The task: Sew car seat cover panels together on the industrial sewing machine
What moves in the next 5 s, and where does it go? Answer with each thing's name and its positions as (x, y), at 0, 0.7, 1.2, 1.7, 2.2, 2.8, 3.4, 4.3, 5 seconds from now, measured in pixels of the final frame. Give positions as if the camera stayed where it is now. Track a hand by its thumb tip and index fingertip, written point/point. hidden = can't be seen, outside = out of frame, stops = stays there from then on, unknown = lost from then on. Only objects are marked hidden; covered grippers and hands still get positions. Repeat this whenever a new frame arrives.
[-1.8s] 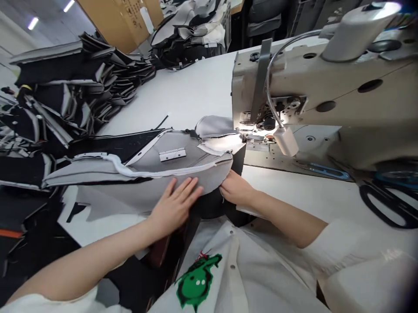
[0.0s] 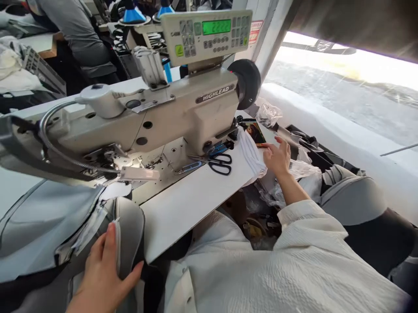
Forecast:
grey and black car seat cover: (69, 239) outside outside outside outside (5, 305) (6, 300) (9, 301) outside
left hand: (136, 256)/(109, 224) (101, 264)/(84, 230) (98, 245)/(110, 222) (115, 235)/(125, 221) (124, 225)/(133, 214) (121, 197)/(129, 192) (121, 193)/(127, 186) (123, 190)/(130, 186) (109, 224)/(109, 204)
right hand: (268, 151)/(264, 146) (106, 302)/(123, 282) (117, 284)/(105, 286) (126, 269)/(119, 265) (136, 250)/(125, 246) (135, 213)/(124, 214) (141, 183)/(131, 179) (138, 184)/(134, 183) (130, 249)/(129, 247)

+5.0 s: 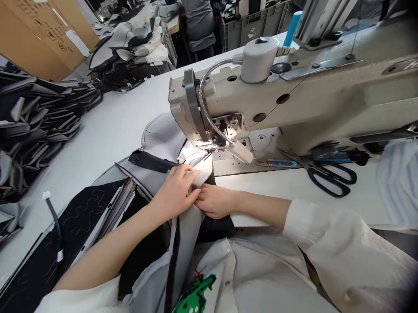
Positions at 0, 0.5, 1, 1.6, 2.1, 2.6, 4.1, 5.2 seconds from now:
grey and black car seat cover: (140, 196) (117, 194) (118, 197) (138, 179) (133, 177) (130, 172) (139, 179) (140, 173)
left hand: (196, 186)/(199, 169) (136, 228)/(147, 193) (158, 211)/(172, 192) (187, 184)/(195, 178) (161, 186)/(172, 182) (157, 181)/(172, 175) (199, 180)/(208, 164) (197, 168)/(207, 156)
right hand: (200, 212)/(198, 209) (166, 201)/(163, 186) (195, 217)/(177, 207) (207, 198)/(200, 187) (205, 190)/(194, 181) (195, 196)/(182, 185) (208, 189)/(203, 184) (210, 189)/(203, 183)

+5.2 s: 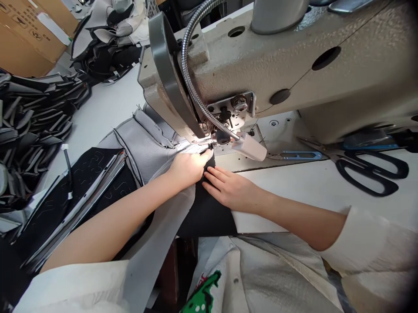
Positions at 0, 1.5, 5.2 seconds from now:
grey and black car seat cover: (131, 178) (135, 167) (158, 170)
left hand: (198, 166)/(209, 150) (193, 170)/(207, 157) (214, 175)/(212, 157)
right hand: (214, 191)/(205, 184) (207, 201)/(194, 192) (235, 243)/(227, 236)

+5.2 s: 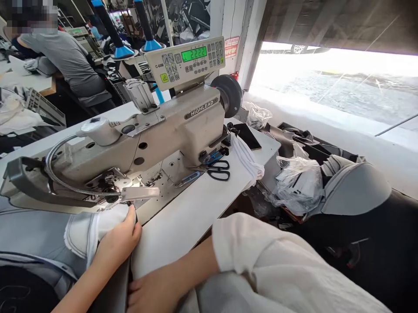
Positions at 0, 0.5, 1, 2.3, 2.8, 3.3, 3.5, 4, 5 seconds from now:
grey and black car seat cover: (52, 261) outside outside outside outside outside outside outside outside
left hand: (136, 222)/(132, 207) (135, 220)/(131, 204) (132, 222)/(129, 203) (126, 269)/(129, 235) (132, 254)/(134, 225) (136, 251)/(137, 223) (131, 249)/(132, 220) (130, 249)/(131, 222) (129, 230)/(131, 207)
right hand: (177, 272)/(172, 273) (215, 182)/(207, 186) (169, 223)/(163, 231) (138, 216)/(126, 214) (142, 215)/(132, 214) (144, 212)/(134, 210) (143, 212)/(136, 210) (146, 255)/(138, 257) (140, 283)/(145, 288)

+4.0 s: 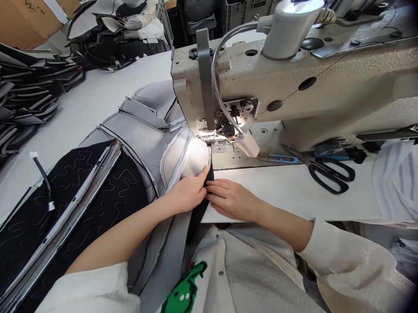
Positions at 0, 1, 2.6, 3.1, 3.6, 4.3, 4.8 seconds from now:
grey and black car seat cover: (127, 178) (135, 174) (135, 177) (138, 176) (144, 180) (143, 197) (131, 196)
left hand: (201, 187)/(206, 166) (206, 172)/(210, 154) (198, 181)/(204, 162) (202, 183)/(206, 156) (207, 178)/(208, 153) (223, 280)/(234, 228) (172, 242)/(189, 213)
right hand: (213, 202)/(206, 197) (196, 213)/(197, 219) unknown

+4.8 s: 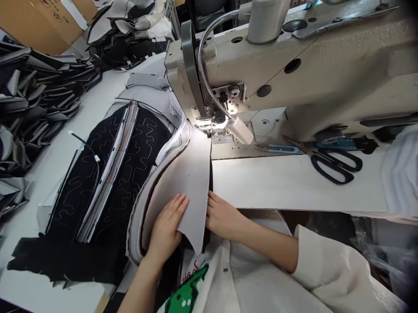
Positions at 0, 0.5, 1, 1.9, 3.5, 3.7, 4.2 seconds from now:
grey and black car seat cover: (137, 178) (139, 172) (136, 162) (141, 141) hidden (128, 123) (125, 125)
left hand: (172, 223)/(188, 197) (179, 216)/(201, 195) (186, 186)/(200, 173) (187, 154)/(202, 141) unknown
right hand: (201, 216)/(200, 213) (197, 221)/(189, 215) (204, 209)/(197, 201) (206, 184)/(201, 175) (211, 182)/(202, 177) stops

